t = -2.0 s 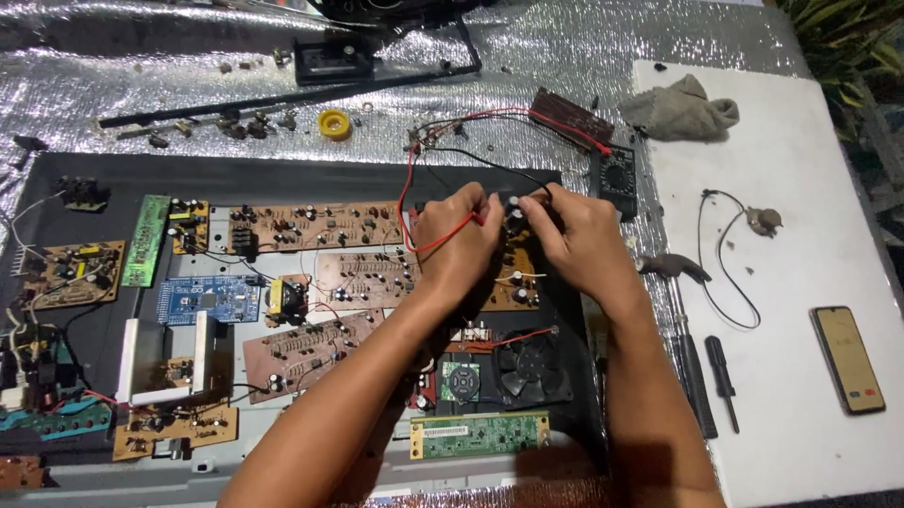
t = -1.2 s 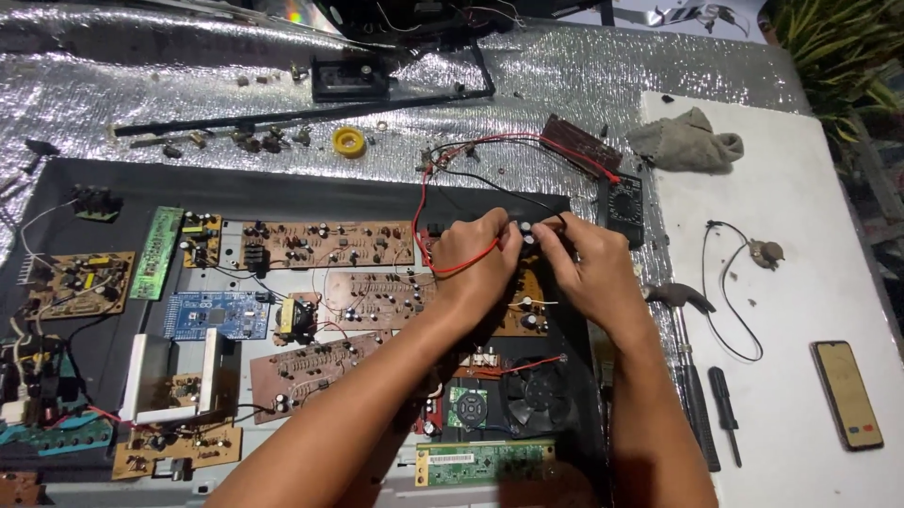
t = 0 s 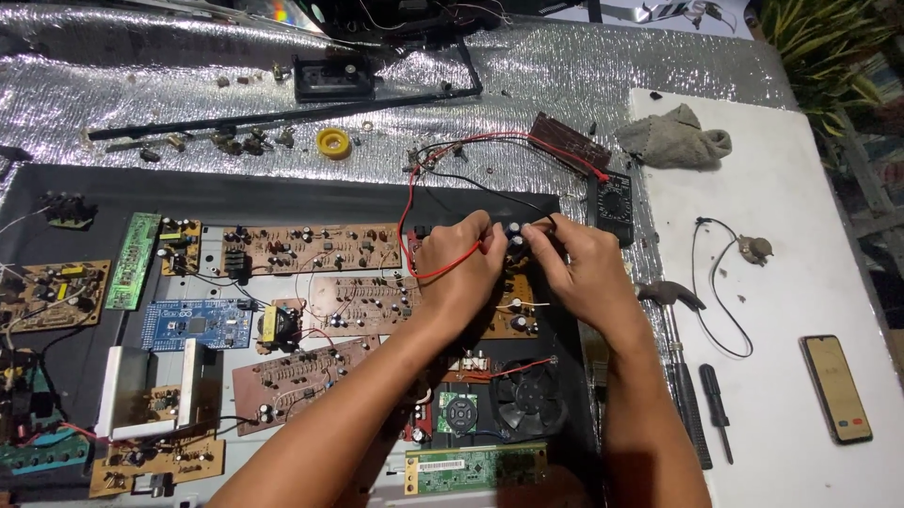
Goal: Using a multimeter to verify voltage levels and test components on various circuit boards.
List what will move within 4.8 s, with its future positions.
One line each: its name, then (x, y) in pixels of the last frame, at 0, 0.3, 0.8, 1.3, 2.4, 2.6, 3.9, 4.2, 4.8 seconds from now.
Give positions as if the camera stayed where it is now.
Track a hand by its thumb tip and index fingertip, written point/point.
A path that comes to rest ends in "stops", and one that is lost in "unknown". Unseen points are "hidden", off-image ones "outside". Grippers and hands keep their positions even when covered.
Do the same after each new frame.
red multimeter probe: (483, 247) (480, 242) (481, 241) (480, 242) (477, 258) (474, 266) (473, 275) stops
black multimeter probe: (544, 233) (547, 231) (547, 231) (548, 228) (549, 245) (544, 251) (533, 253) stops
left hand: (492, 228)/(484, 255) (490, 224)/(482, 251) (491, 223)/(482, 248) (491, 224)/(481, 249) (490, 236)/(481, 266) (489, 243)/(478, 272) (488, 257)/(476, 284) stops
right hand: (530, 232)/(531, 246) (535, 229)/(535, 244) (536, 228)/(536, 243) (536, 226)/(537, 241) (545, 235)/(546, 252) (539, 244)/(541, 261) (528, 253)/(531, 263) stops

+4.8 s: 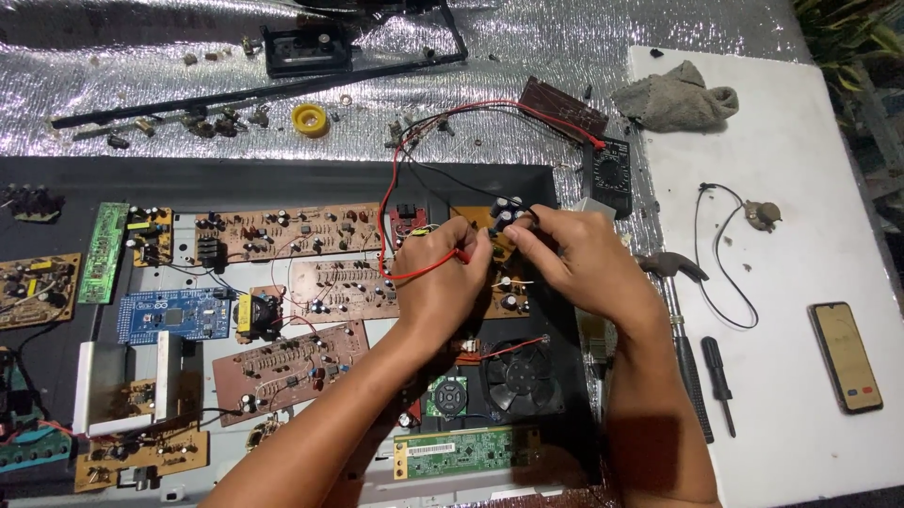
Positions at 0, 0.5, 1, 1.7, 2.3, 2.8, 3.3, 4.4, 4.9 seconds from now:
red multimeter probe: (462, 255) (462, 255) (458, 251) (432, 251) (435, 252) (433, 251) (428, 243) (433, 240) (427, 231)
black multimeter probe: (524, 230) (522, 229) (523, 228) (505, 230) (501, 232) (502, 233) (504, 232) (506, 223) (505, 222)
left hand: (479, 235)/(467, 264) (478, 235)/(466, 265) (475, 232)/(465, 261) (450, 229)/(442, 261) (448, 230)/(442, 262) (446, 230)/(441, 261) (448, 224)/(436, 256) (449, 220)/(440, 250) (443, 210)/(434, 242)
right hand: (517, 233)/(520, 246) (516, 229)/(521, 245) (515, 227)/(519, 245) (491, 231)/(495, 245) (493, 231)/(494, 242) (492, 231)/(493, 242) (492, 230)/(496, 240) (492, 225)/(496, 236) (491, 221)/(493, 232)

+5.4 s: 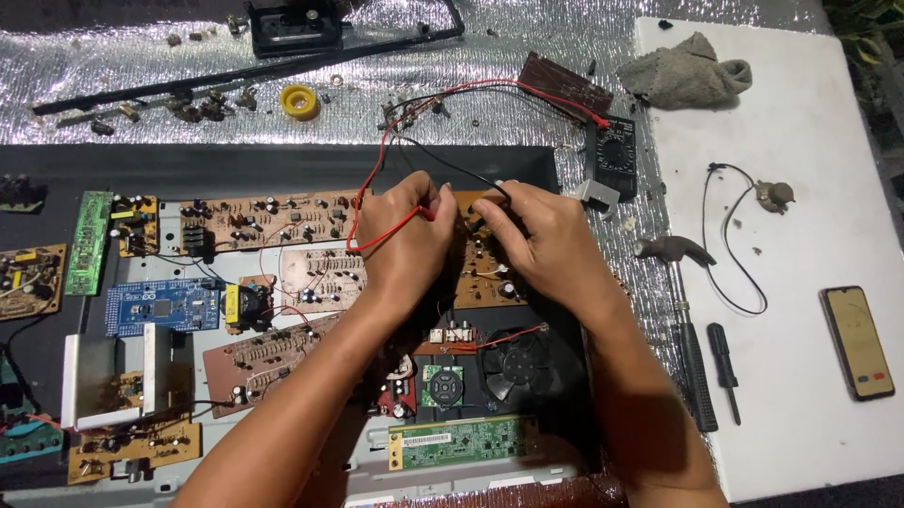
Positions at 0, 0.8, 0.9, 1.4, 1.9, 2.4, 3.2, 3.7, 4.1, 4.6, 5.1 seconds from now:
red multimeter probe: (427, 213) (426, 216) (426, 216) (433, 208) (434, 208) (435, 211) (436, 211) (435, 213) (427, 225) (435, 232) (434, 231)
left hand: (445, 192)/(434, 223) (443, 195)/(433, 225) (443, 194)/(433, 225) (453, 185)/(441, 217) (453, 186)/(440, 218) (453, 188)/(442, 221) (452, 188)/(444, 222) (451, 189)/(443, 223) (448, 202)/(439, 235) (453, 209)/(446, 242) (452, 211)/(445, 240)
right hand: (481, 204)/(481, 209) (483, 202)/(483, 204) (483, 202)/(483, 204) (498, 187)/(494, 201) (493, 189)/(490, 202) (491, 190)/(492, 201) (495, 192)/(500, 215) (495, 192)/(498, 212) (495, 200)/(500, 219) (486, 210)/(493, 225) (484, 209)/(488, 222)

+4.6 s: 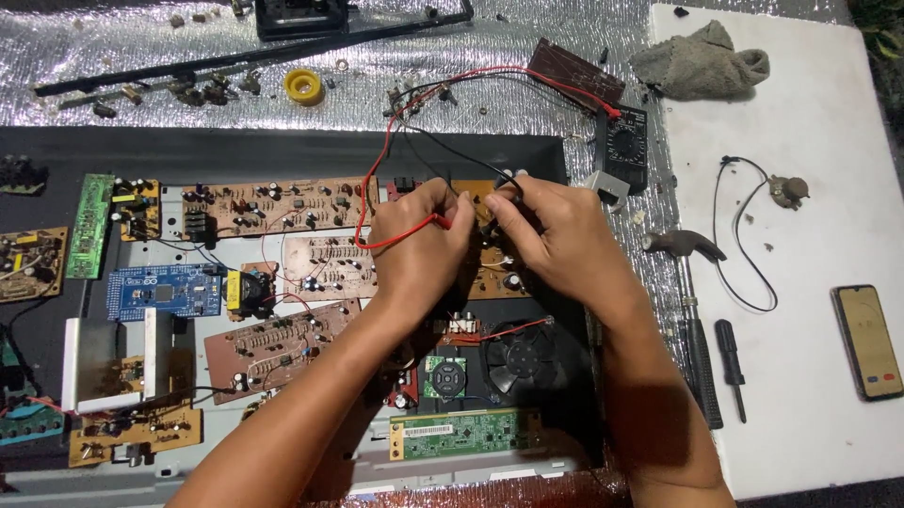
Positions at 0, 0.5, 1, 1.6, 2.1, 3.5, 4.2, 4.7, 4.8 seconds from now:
red multimeter probe: (442, 222) (440, 220) (439, 220) (438, 220) (438, 223) (429, 219) (426, 226) stops

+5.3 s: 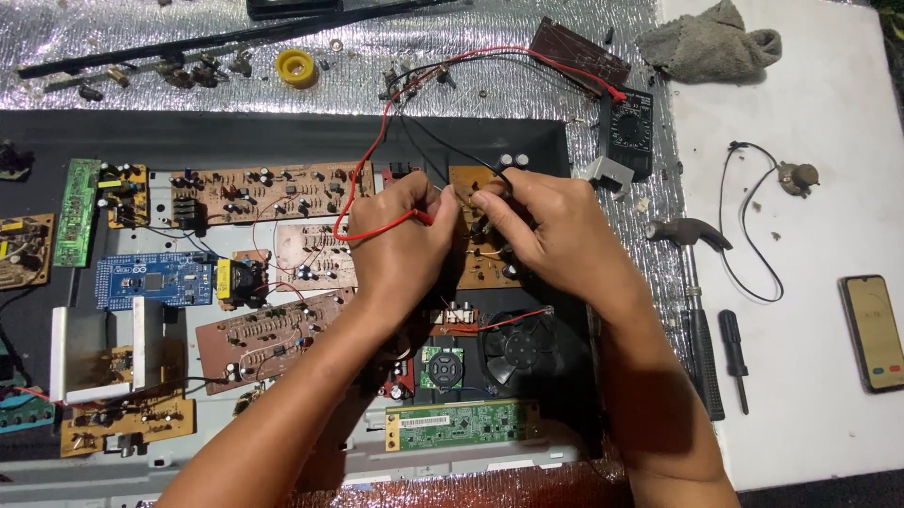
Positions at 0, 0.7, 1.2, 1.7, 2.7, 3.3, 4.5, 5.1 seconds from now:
red multimeter probe: (424, 217) (421, 219) (432, 218) (435, 222) (431, 220) (432, 232) stops
left hand: (444, 193)/(436, 224) (445, 194)/(435, 225) (453, 193)/(445, 228) (456, 197)/(445, 230) (452, 196)/(442, 231) (456, 209)/(441, 243) stops
right hand: (483, 196)/(491, 211) (481, 196)/(491, 213) (490, 201)/(500, 221) (488, 196)/(501, 217) (487, 198)/(504, 221) (498, 201)/(502, 219) (484, 216)/(498, 235) (485, 213)/(498, 233)

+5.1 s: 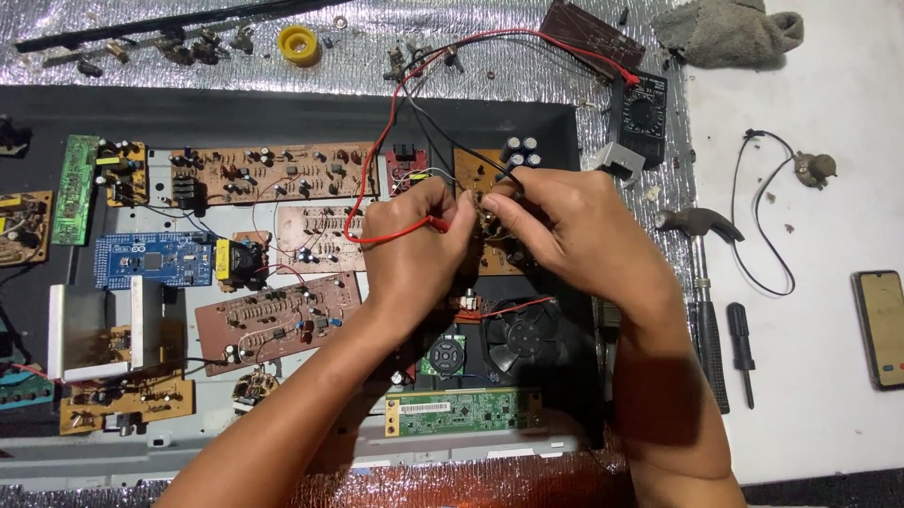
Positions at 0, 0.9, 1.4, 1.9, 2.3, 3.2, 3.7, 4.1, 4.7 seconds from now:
black multimeter probe: (510, 190) (513, 197) (519, 195) (518, 196) (518, 198) (516, 199) (514, 202) (514, 202) (528, 201)
right hand: (496, 200)/(509, 221) (502, 210)/(505, 229) (504, 210)/(509, 231) (505, 211)/(508, 232) (501, 221)/(517, 227) (499, 223)/(511, 222) (498, 225)/(512, 227) (499, 225)/(512, 226) (511, 222)/(520, 220)

